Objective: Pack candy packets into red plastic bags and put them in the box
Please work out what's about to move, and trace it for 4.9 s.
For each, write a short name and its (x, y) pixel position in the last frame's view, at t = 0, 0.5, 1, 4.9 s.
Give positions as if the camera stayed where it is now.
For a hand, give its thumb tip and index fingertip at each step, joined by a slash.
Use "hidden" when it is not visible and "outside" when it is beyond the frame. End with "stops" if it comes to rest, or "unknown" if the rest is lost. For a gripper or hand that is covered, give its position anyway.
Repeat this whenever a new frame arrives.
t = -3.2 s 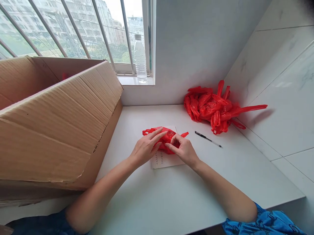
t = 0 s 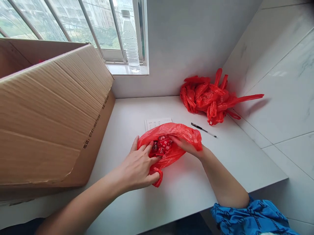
dark red candy packet: hidden (163, 148) (162, 140) (157, 139)
left hand: (158, 170)/(155, 171) (150, 171)/(160, 165) (156, 150)/(153, 146) (150, 136)/(156, 136)

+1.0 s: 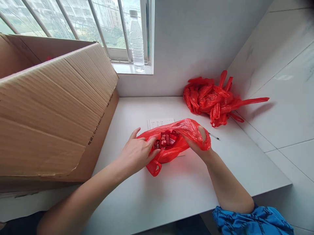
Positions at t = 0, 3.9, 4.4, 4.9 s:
left hand: (159, 149)/(156, 145) (154, 135)/(159, 135) (162, 155)/(157, 151) (160, 140)/(157, 142)
right hand: (178, 130)/(177, 134) (166, 139)/(162, 139) (162, 149)/(156, 141) (166, 138)/(163, 140)

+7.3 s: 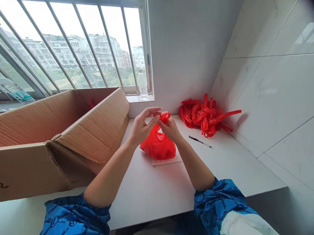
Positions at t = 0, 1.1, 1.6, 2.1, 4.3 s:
red plastic bag of candy: (159, 144) (154, 138) (156, 148) (158, 153) hidden
left hand: (159, 117)/(159, 109) (150, 120)/(156, 121) (138, 135)/(139, 131) (156, 152)/(161, 142) unknown
right hand: (156, 120)/(154, 117) (160, 124)/(164, 127) (179, 144)/(177, 142) (158, 155)/(158, 140) unknown

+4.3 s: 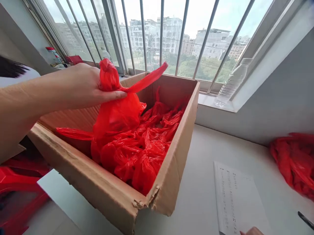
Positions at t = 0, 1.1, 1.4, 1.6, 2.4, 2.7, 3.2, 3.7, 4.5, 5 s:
red plastic bag of candy: hidden hidden hidden (312, 148) (255, 188) (255, 189) (255, 193) (256, 205) (281, 218) (279, 215)

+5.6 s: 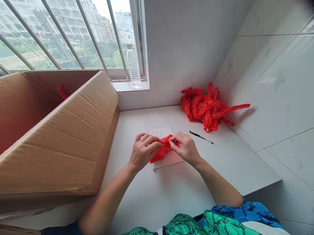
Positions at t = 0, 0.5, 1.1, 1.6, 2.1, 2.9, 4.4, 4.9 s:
left hand: (158, 144)/(161, 146) (153, 141)/(156, 141) (137, 151)/(137, 155) (133, 165)/(135, 171) (140, 168)/(145, 178) (155, 159)/(150, 153) (163, 151)/(160, 144) (161, 147)/(162, 137)
right hand: (173, 141)/(171, 143) (177, 138)/(176, 140) (170, 149)/(168, 152) (187, 137)/(189, 137) (170, 149)/(174, 152) (182, 164)/(178, 145) unknown

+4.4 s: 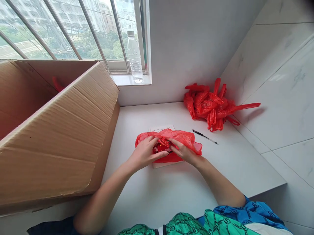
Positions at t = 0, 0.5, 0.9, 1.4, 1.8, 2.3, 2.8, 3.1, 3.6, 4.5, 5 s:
red candy packet with white label: (160, 148) (166, 148) (156, 145) (159, 149) (159, 150) (156, 153) (156, 142) (161, 146) (167, 145) (165, 139) hidden
left hand: (165, 151)/(162, 142) (164, 148)/(165, 137) (153, 154)/(154, 150) (156, 152)/(156, 146) (156, 153)/(156, 148) (152, 152)/(156, 151) (159, 146)/(150, 148) (163, 152)/(157, 152) (160, 144)/(161, 137) (156, 145)/(159, 136) (145, 155)/(142, 136)

